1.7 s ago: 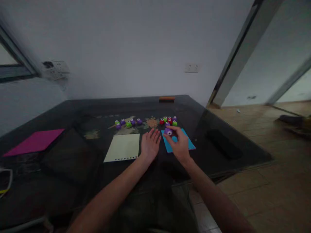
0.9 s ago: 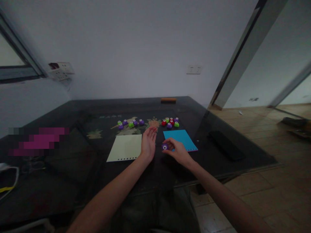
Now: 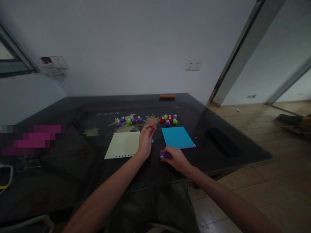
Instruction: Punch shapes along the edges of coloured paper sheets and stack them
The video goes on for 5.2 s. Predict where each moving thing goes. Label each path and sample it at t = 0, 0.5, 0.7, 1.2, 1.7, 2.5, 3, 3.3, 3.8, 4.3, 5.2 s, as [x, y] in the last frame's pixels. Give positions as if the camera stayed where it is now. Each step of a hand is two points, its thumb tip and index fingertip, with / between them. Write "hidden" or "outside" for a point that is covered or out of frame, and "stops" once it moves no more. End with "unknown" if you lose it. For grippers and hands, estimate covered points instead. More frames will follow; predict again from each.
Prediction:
purple craft punch with eyes: [164, 156] [166, 149] [166, 150] [169, 149] [174, 126] [181, 121] stops
left hand: [152, 129]/[153, 126] [154, 129]/[155, 126] [156, 130]/[157, 127] [157, 130]/[158, 128] [158, 131]/[158, 127] [158, 131]/[159, 129] [158, 131]/[159, 129] [155, 128]/[156, 125] [117, 129]/[118, 128] [121, 141]/[120, 132] [122, 143]/[121, 133]
right hand: [162, 160]/[161, 154] [166, 153]/[164, 145] [167, 153]/[166, 143] [167, 152]/[170, 144] [172, 128]/[174, 122] [180, 121]/[182, 118] [181, 122]/[180, 118] [181, 121]/[181, 117] [162, 114]/[161, 112] [133, 138]/[137, 130] [134, 140]/[135, 132]

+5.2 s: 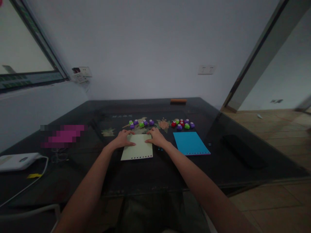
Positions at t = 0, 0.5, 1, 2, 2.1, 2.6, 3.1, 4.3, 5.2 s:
pale yellow-green paper sheet: [138, 146] [138, 145] [137, 135] [146, 122] [146, 122] [142, 123] [115, 112] [115, 111] [109, 109]
left hand: [135, 144]/[134, 135] [132, 135]/[131, 134] [129, 128]/[128, 127] [140, 132]/[139, 135] [141, 133]/[139, 137] [141, 136]/[140, 140] [125, 124]/[126, 123] [127, 124]/[127, 127] [123, 122]/[124, 126]
right hand: [146, 142]/[147, 134] [146, 142]/[148, 133] [146, 135]/[146, 135] [155, 124]/[155, 124] [156, 124]/[155, 124] [157, 122]/[155, 125] [158, 121]/[154, 127] [155, 123]/[153, 129] [147, 127]/[147, 128]

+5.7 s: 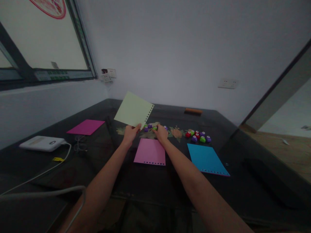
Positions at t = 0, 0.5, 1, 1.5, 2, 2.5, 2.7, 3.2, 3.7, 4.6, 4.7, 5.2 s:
pale yellow-green paper sheet: [135, 111] [138, 112] [146, 117] [163, 123] [171, 126] [172, 126] [173, 126] [172, 126] [173, 127] [181, 137] [178, 135] [175, 130]
green craft punch with eyes: [155, 129] [154, 130] [158, 133] [183, 143] [186, 146] [186, 146] [186, 146] [186, 146] [186, 146] [185, 148] stops
left hand: [142, 125]/[141, 129] [144, 126]/[143, 131] [151, 131]/[149, 135] [169, 139]/[167, 143] [174, 143]/[172, 146] [175, 144]/[174, 148] [175, 144]/[173, 147] [175, 144]/[174, 146] [175, 145]/[174, 146] [176, 147]/[175, 152] [176, 148]/[174, 153] [176, 148]/[175, 147]
right hand: [153, 131]/[157, 128] [152, 131]/[156, 129] [156, 135]/[157, 132] [180, 148]/[177, 139] [184, 148]/[182, 142] [184, 148]/[182, 143] [184, 147]/[182, 144] [185, 147]/[183, 143] [184, 148]/[183, 144] [181, 149]/[179, 146] stops

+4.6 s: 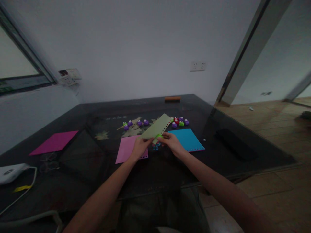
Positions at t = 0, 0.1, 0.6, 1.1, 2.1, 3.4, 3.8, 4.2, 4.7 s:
pale yellow-green paper sheet: [157, 127] [155, 126] [151, 122] stops

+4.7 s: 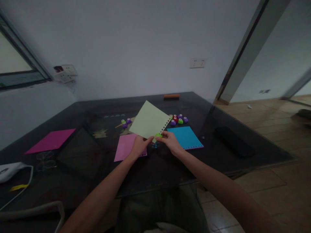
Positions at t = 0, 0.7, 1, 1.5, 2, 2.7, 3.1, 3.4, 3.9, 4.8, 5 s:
pale yellow-green paper sheet: [150, 120] [150, 120] [150, 121] [150, 121] [148, 120] [145, 119] stops
green craft punch with eyes: [158, 136] [159, 136] [159, 136] [159, 136] [158, 135] [158, 135] [158, 134] [159, 134] [158, 138] [161, 135] [163, 131]
left hand: [153, 137]/[153, 138] [153, 137]/[153, 137] [153, 137]/[154, 137] [154, 137]/[154, 137] [152, 136]/[152, 137] [150, 134]/[150, 135] [148, 133]/[148, 134] stops
right hand: [155, 138]/[156, 135] [156, 138]/[156, 135] [156, 138]/[156, 135] [156, 138]/[156, 134] [155, 138]/[156, 135] [154, 139]/[155, 133] [157, 134]/[156, 134] [161, 129]/[157, 135] [155, 140]/[155, 140] [161, 132]/[157, 131] [161, 136]/[160, 128]

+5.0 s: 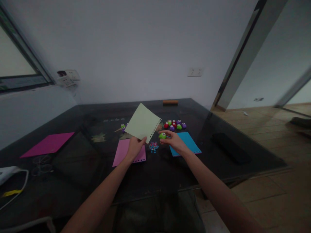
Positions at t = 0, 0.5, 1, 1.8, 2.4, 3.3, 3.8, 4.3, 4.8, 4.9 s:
pale yellow-green paper sheet: [143, 123] [144, 124] [148, 127] [152, 127] [165, 136] [178, 130] [182, 137] [183, 141] stops
green craft punch with eyes: [162, 136] [177, 117] [186, 121] stops
left hand: [147, 137]/[147, 140] [148, 138]/[148, 141] [148, 139]/[148, 143] [150, 139]/[150, 141] [155, 144]/[154, 146] [166, 136]/[166, 131] [171, 143]/[173, 143] [171, 145]/[174, 144] [173, 150]/[174, 143] [173, 150]/[174, 144]
right hand: [161, 141]/[159, 133] [176, 120]/[176, 116] [186, 122]/[186, 120] [184, 119]/[182, 118] [177, 134]/[178, 133] [188, 128]/[188, 127] [190, 134]/[191, 132] [190, 137]/[191, 135] stops

